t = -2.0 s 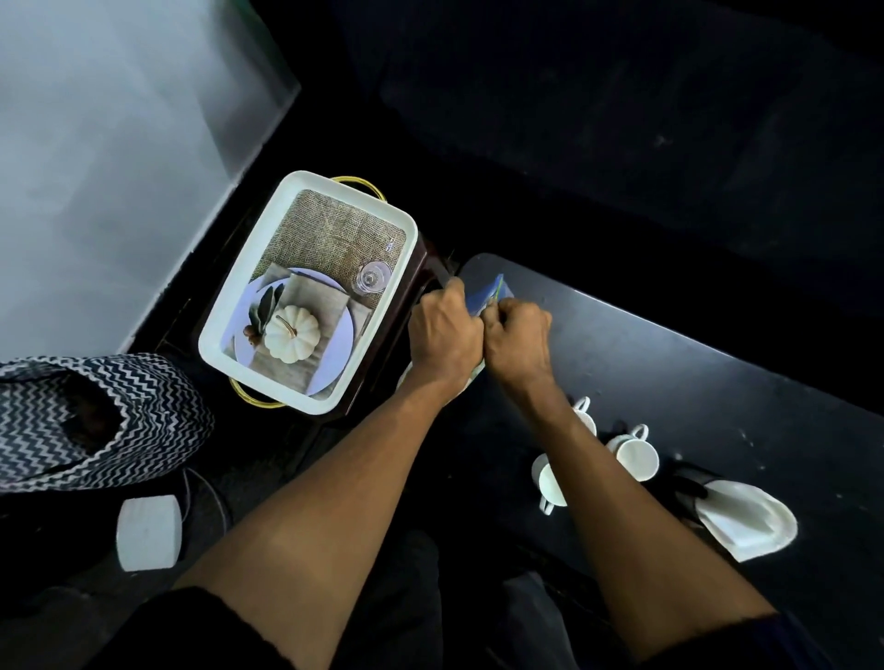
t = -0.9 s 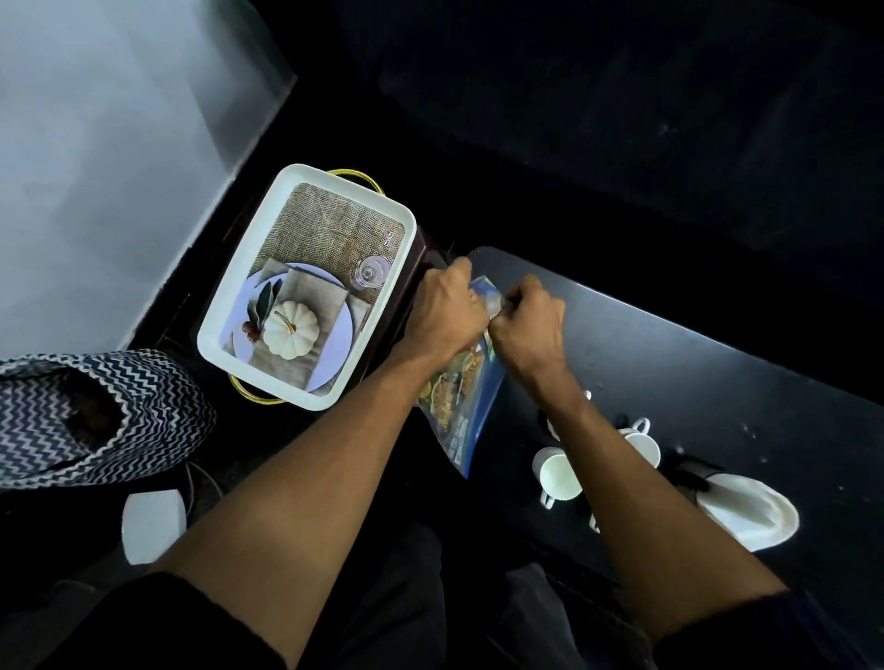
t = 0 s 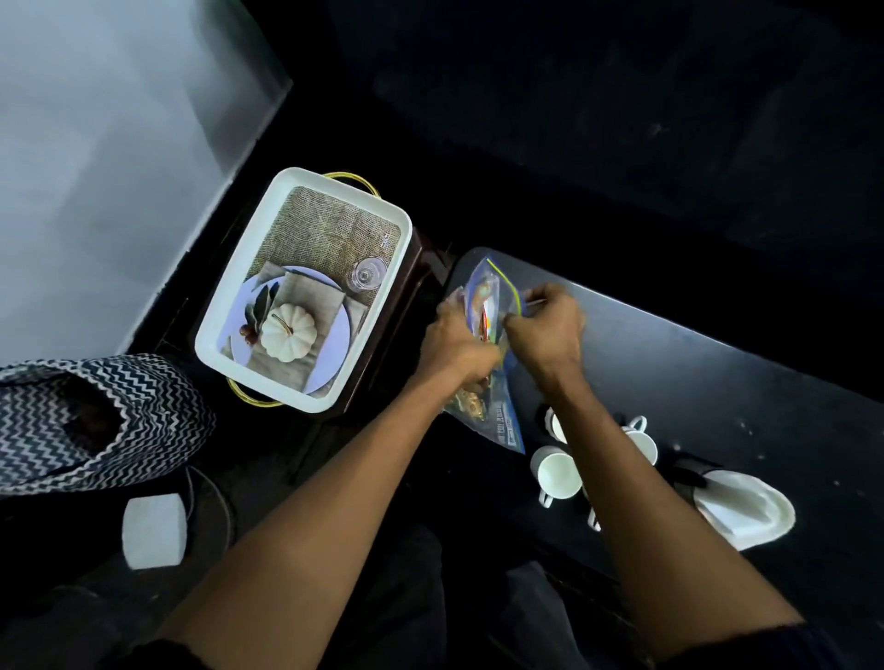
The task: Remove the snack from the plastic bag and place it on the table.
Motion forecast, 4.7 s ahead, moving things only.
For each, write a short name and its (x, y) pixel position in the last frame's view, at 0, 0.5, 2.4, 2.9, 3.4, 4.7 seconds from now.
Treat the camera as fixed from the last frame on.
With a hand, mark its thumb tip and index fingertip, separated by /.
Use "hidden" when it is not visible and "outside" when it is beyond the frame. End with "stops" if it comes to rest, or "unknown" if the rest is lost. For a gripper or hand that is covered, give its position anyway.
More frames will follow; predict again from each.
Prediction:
clear zip-top plastic bag: (486, 356) (495, 344) (506, 371) (500, 372) (492, 357) (358, 364)
red snack packet: (482, 315) (474, 312) hidden hidden (480, 299) (519, 295)
dark green snack packet: hidden hidden hidden hidden (480, 408) (491, 380)
light green snack packet: hidden hidden hidden hidden (476, 353) (493, 335)
left hand: (492, 350)/(465, 324) (459, 330)/(455, 306) (427, 359)/(431, 371) (396, 337)/(407, 355) (378, 318)/(387, 337) (280, 325)/(292, 343)
right hand: (510, 317)/(518, 305) (500, 353)/(512, 367) unknown

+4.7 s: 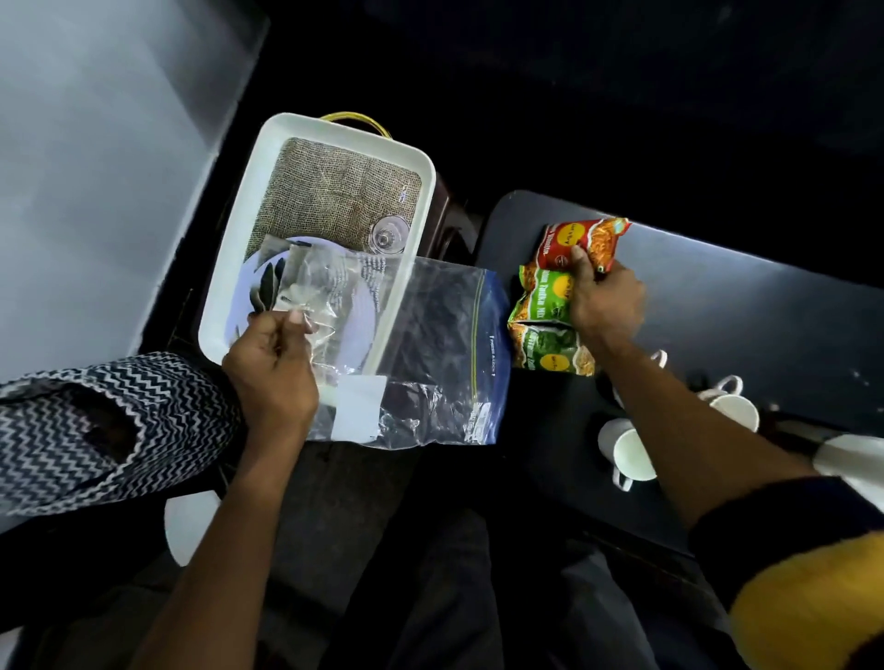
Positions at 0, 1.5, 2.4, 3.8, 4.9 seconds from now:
clear zip-top plastic bag: (394, 348) (635, 619) hidden outside outside
red snack packet: (577, 243) (591, 265) stops
dark green snack packet: (552, 351) hidden hidden (541, 371) (541, 371)
light green snack packet: (548, 296) (573, 319) stops
left hand: (293, 310)/(311, 330) (518, 283)/(544, 311) outside outside outside
right hand: (579, 246)/(581, 279) (575, 409)/(583, 358) outside outside outside

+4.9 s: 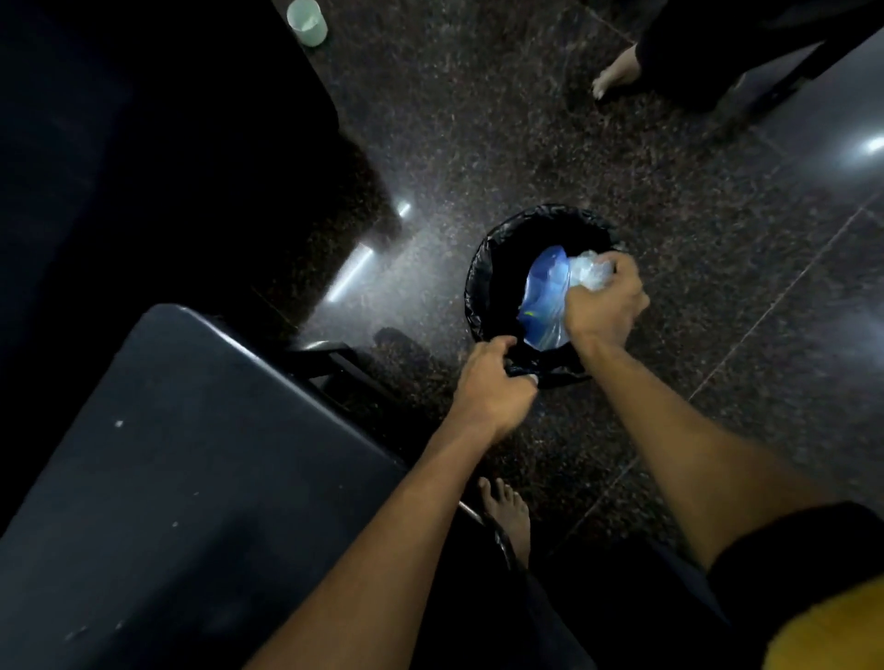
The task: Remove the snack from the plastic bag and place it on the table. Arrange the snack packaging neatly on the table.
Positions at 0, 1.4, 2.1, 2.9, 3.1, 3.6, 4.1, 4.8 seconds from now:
clear zip-top plastic bag: (559, 293) (432, 454) hidden hidden hidden hidden hidden hidden
left hand: (531, 376)/(512, 338) (271, 475)/(260, 430) outside outside outside outside outside outside
right hand: (585, 287)/(593, 263) (259, 433)/(239, 419) outside outside outside outside outside outside

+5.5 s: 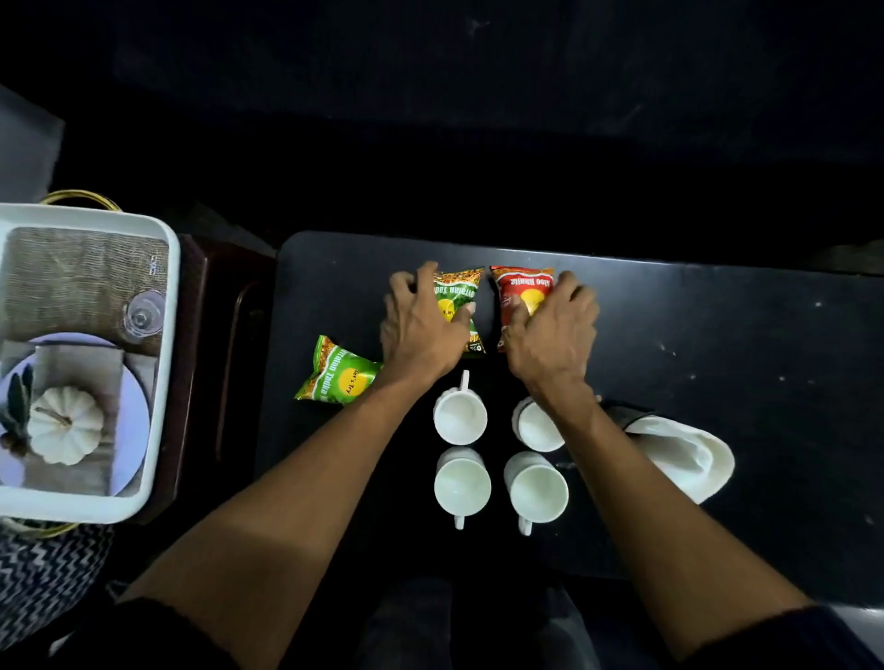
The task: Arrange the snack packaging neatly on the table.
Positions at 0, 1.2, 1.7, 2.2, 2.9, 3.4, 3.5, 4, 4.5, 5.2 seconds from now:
red snack packet: (522, 300) (517, 311) (526, 311) (526, 311) (526, 311) (526, 311) (526, 311) (527, 322) stops
light green snack packet: (341, 376) (341, 376) (341, 376) (331, 378) (501, 309) (614, 320) (605, 320) (591, 328) stops
left hand: (468, 308)/(434, 267) (448, 330)/(457, 284) (376, 336)/(362, 296) (337, 391)/(345, 398) (480, 310)/(477, 303) (521, 335)/(530, 272) (527, 348)/(537, 289) (522, 370)/(536, 300) (516, 365)/(526, 286) (487, 361)/(473, 300)
right hand: (521, 297)/(559, 281) (512, 340)/(516, 287) (460, 354)/(455, 300) (332, 390)/(359, 355) (493, 298)/(524, 281) (611, 301)/(638, 299) (603, 305)/(628, 303) (589, 315)/(603, 317) (590, 312)/(603, 326) (564, 328)/(620, 319)

